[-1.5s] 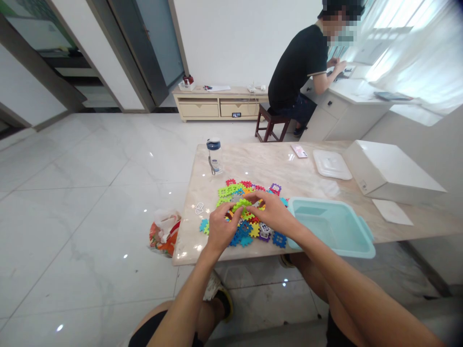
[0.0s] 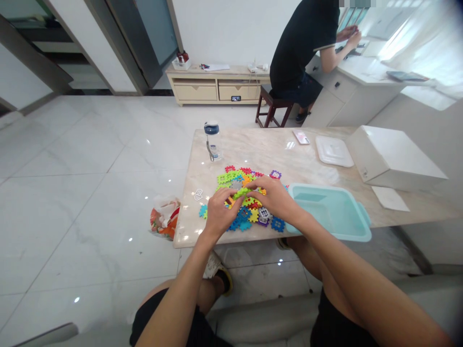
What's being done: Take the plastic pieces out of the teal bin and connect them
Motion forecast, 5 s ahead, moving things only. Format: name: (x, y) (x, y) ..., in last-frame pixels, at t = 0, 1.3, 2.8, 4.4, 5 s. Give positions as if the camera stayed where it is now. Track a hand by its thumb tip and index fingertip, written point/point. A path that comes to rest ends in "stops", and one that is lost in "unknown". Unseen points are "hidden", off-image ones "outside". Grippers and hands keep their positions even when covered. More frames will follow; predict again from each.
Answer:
stack of lime green plastic pieces: (241, 193) (240, 193) (224, 185) (234, 188) (241, 192)
left hand: (243, 197)/(240, 197) (243, 195)/(240, 196) (223, 185)/(220, 188) (238, 190)/(233, 194) (246, 194)/(239, 197)
right hand: (249, 193)/(244, 191) (249, 193)/(245, 191) (256, 198)/(253, 194) (255, 182)/(254, 186) (253, 189)/(251, 187)

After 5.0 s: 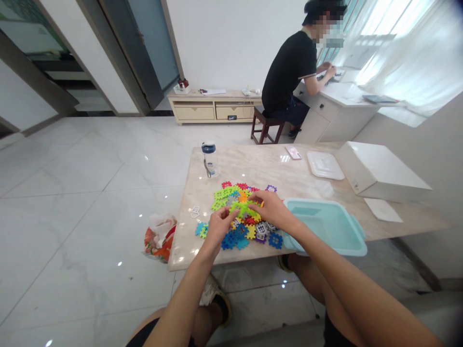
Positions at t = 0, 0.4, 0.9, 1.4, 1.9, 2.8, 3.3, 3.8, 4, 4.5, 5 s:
left hand: (243, 211)/(236, 214) (243, 213)/(238, 214) (243, 212)/(240, 218) (245, 211)/(240, 218) (237, 207)/(243, 210) (240, 215)/(243, 217) (240, 215)/(241, 220) (241, 216)/(245, 219) (241, 215)/(245, 219) (245, 212)/(239, 208) (239, 211)/(233, 210)
right hand: (250, 206)/(248, 203) (249, 205)/(247, 203) (243, 206)/(244, 203) (242, 220)/(241, 201) (240, 219)/(238, 198) (241, 225)/(234, 205) (241, 225)/(232, 206) (240, 227)/(232, 208) (241, 225)/(233, 207) (244, 212)/(236, 202) (238, 212)/(232, 200)

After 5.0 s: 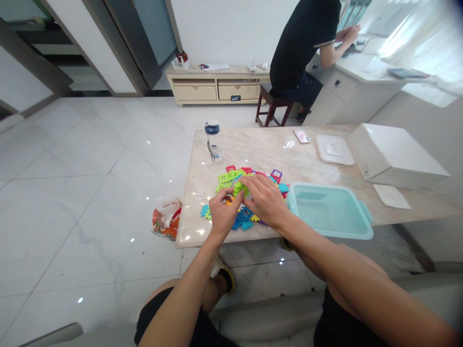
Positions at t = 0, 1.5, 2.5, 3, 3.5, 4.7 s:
lime green plastic piece: hidden (248, 182) (256, 173) (262, 174) (254, 185) (255, 190)
left hand: (244, 193)/(237, 192) (234, 187)/(231, 192) (235, 188)/(232, 193) (236, 188)/(232, 193) (239, 189)/(236, 195) (244, 192)/(239, 198)
right hand: (243, 195)/(237, 183) (259, 199)/(255, 191) (259, 173)/(259, 170) (256, 174)/(251, 172) (244, 196)/(244, 183) (256, 184)/(252, 180)

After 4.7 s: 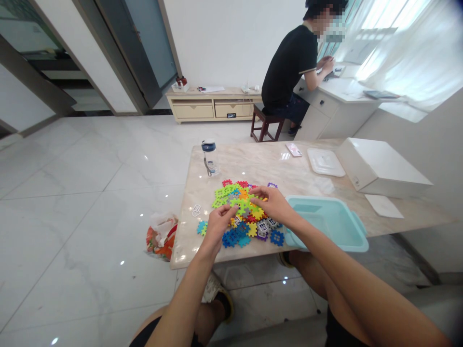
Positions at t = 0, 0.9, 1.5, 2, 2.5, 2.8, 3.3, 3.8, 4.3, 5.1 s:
right hand: (252, 199)/(248, 195) (251, 200)/(249, 198) (250, 202)/(247, 199) (250, 202)/(245, 199) (250, 201)/(246, 199) (251, 201)/(248, 199) (249, 204)/(248, 201) (247, 205)/(246, 203) (244, 215)/(241, 200) (245, 218)/(238, 198)

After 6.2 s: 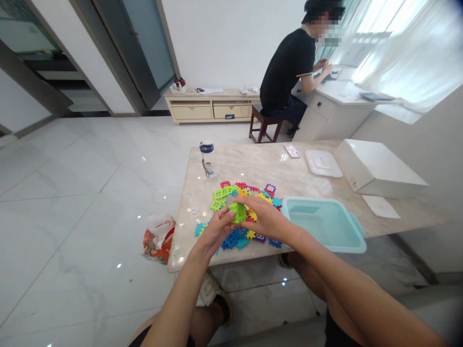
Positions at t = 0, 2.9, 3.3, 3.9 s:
left hand: (236, 213)/(239, 207) (236, 207)/(232, 209) (238, 208)/(236, 212) (248, 212)/(244, 216)

